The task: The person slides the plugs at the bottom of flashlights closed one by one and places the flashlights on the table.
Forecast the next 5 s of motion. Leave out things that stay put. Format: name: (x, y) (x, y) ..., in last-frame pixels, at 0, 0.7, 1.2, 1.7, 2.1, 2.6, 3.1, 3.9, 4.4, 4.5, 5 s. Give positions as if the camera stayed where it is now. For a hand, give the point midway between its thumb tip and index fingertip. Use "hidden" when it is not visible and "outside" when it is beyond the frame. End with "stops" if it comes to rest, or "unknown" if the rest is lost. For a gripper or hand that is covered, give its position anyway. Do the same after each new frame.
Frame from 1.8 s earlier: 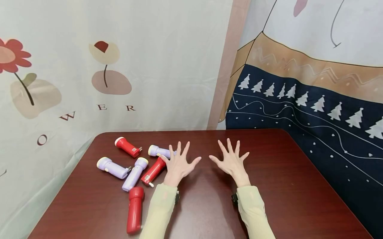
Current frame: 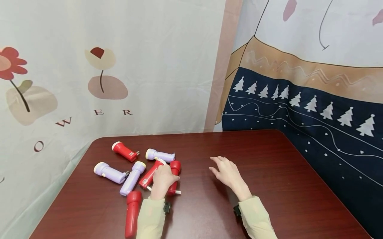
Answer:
all-red flashlight: (174, 177) (185, 166) (188, 162) (190, 161) stops
left hand: (169, 177) (179, 166) (182, 161) (184, 160) (185, 160) stops
right hand: (205, 164) (192, 175) (190, 175) (191, 174) (193, 174) stops

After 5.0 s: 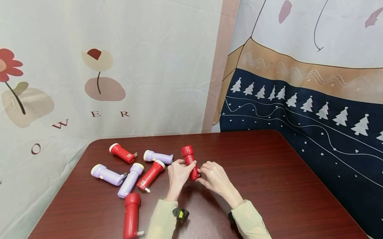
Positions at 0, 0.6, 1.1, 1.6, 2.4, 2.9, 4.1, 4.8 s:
all-red flashlight: (191, 163) (191, 162) (192, 162) (193, 163) (205, 165) (231, 168) (244, 173) (244, 173)
left hand: (186, 162) (186, 161) (186, 161) (188, 162) (199, 164) (227, 169) (231, 169) (198, 160)
right hand: (192, 177) (192, 177) (193, 177) (194, 177) (207, 175) (241, 158) (243, 156) (238, 165)

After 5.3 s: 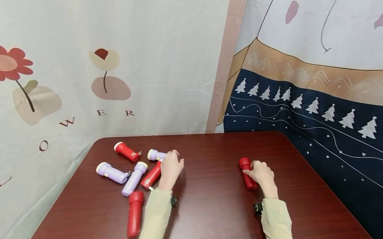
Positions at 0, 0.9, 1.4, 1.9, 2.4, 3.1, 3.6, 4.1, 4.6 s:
red flashlight with white rim: (154, 174) (156, 173) (156, 173) (159, 172) (165, 172) (176, 170) (184, 165) (189, 162) (193, 161)
left hand: (175, 159) (151, 176) (148, 177) (151, 178) (158, 178) (171, 173) (178, 167) (183, 164) (187, 162)
right hand: (244, 171) (244, 171) (244, 171) (244, 171) (244, 170) (240, 165) (231, 162) (216, 162) (201, 169)

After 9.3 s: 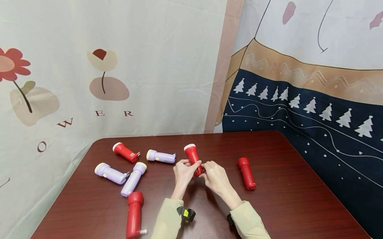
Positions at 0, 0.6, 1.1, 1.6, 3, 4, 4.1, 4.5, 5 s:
red flashlight with white rim: (194, 160) (194, 159) (194, 159) (195, 160) (196, 160) (197, 161) (198, 161) (203, 163) (218, 170)
left hand: (190, 162) (190, 162) (190, 162) (191, 162) (191, 162) (193, 163) (194, 163) (199, 165) (216, 171)
right hand: (196, 172) (197, 172) (197, 172) (197, 171) (197, 172) (199, 173) (199, 174) (217, 164) (241, 169)

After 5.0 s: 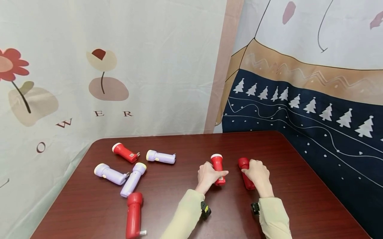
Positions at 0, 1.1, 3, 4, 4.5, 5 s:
red flashlight with white rim: (218, 170) (237, 174) stops
left hand: (216, 172) (234, 175) unknown

